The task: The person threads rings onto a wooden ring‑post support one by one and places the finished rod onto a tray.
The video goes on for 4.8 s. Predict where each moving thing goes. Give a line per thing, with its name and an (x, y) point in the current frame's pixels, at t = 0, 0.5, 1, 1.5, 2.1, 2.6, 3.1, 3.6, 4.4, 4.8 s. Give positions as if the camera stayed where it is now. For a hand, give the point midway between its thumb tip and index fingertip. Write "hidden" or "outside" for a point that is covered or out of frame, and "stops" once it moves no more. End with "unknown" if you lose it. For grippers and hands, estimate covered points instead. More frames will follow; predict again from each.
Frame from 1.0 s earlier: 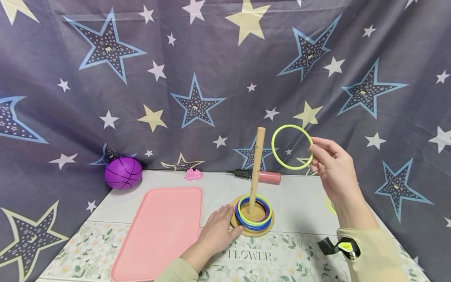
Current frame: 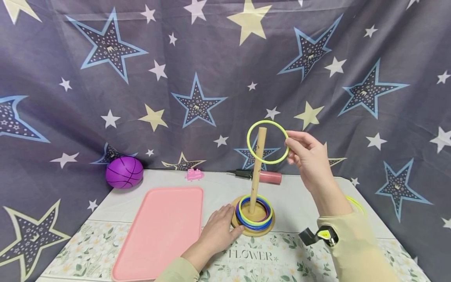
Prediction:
pale yellow-green plastic ring: (268, 142) (262, 150) (260, 164) (257, 178) (258, 191) (257, 198) (255, 203) (256, 205) (255, 210) (255, 214)
right hand: (280, 137) (274, 145) (270, 158) (267, 172) (267, 185) (266, 190) (264, 194) (264, 196) (263, 199) (271, 196)

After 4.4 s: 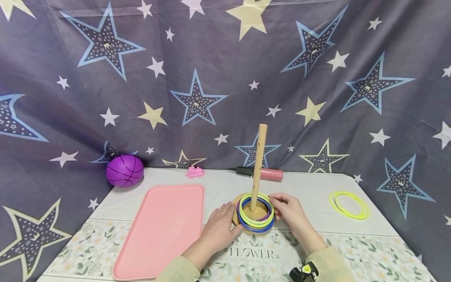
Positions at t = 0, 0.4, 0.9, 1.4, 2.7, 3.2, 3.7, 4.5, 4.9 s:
right hand: (264, 197) (272, 194) (293, 193) (313, 195) (363, 205) (363, 208) (360, 210) (359, 211) (360, 206)

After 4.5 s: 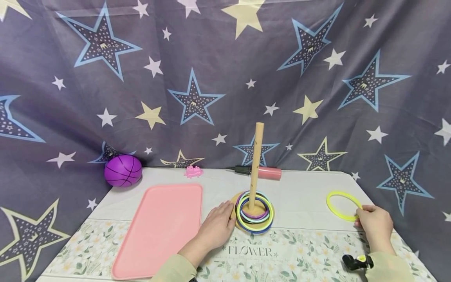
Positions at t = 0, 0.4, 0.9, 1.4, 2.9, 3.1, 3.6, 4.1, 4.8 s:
neon yellow plastic ring: (344, 206) (343, 206) (339, 196) (333, 182) (293, 143) (283, 138) (268, 139) (261, 146) (260, 164)
right hand: (357, 208) (358, 203) (349, 194) (342, 179) (304, 137) (295, 133) (279, 133) (272, 140) (269, 158)

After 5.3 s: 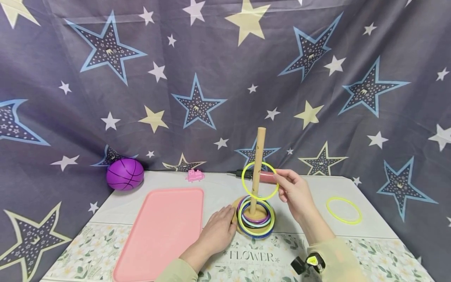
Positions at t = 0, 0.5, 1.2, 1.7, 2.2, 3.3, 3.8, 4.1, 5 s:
neon yellow plastic ring: (260, 181) (260, 192) (257, 203) (256, 210) (256, 214) stops
right hand: (268, 173) (268, 185) (265, 194) (262, 199) (262, 202) (275, 195) (303, 190) (318, 192) (352, 201)

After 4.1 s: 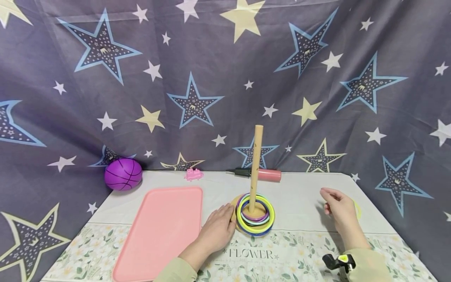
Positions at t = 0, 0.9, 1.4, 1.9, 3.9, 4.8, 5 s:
neon yellow plastic ring: (343, 207) (343, 207) (343, 207) (343, 207) (342, 213) (330, 179) (325, 170)
right hand: (316, 190) (350, 197) (356, 201) (354, 205) (352, 205) (337, 169) (332, 160)

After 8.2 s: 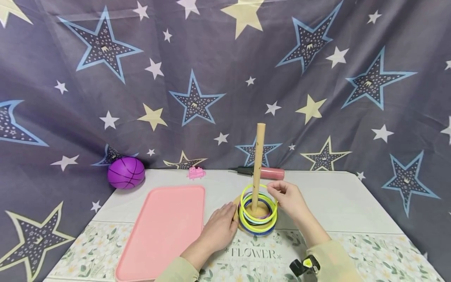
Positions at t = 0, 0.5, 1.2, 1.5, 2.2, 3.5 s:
right hand: (263, 187) (263, 191) (263, 194) (263, 195) (260, 178) (247, 178)

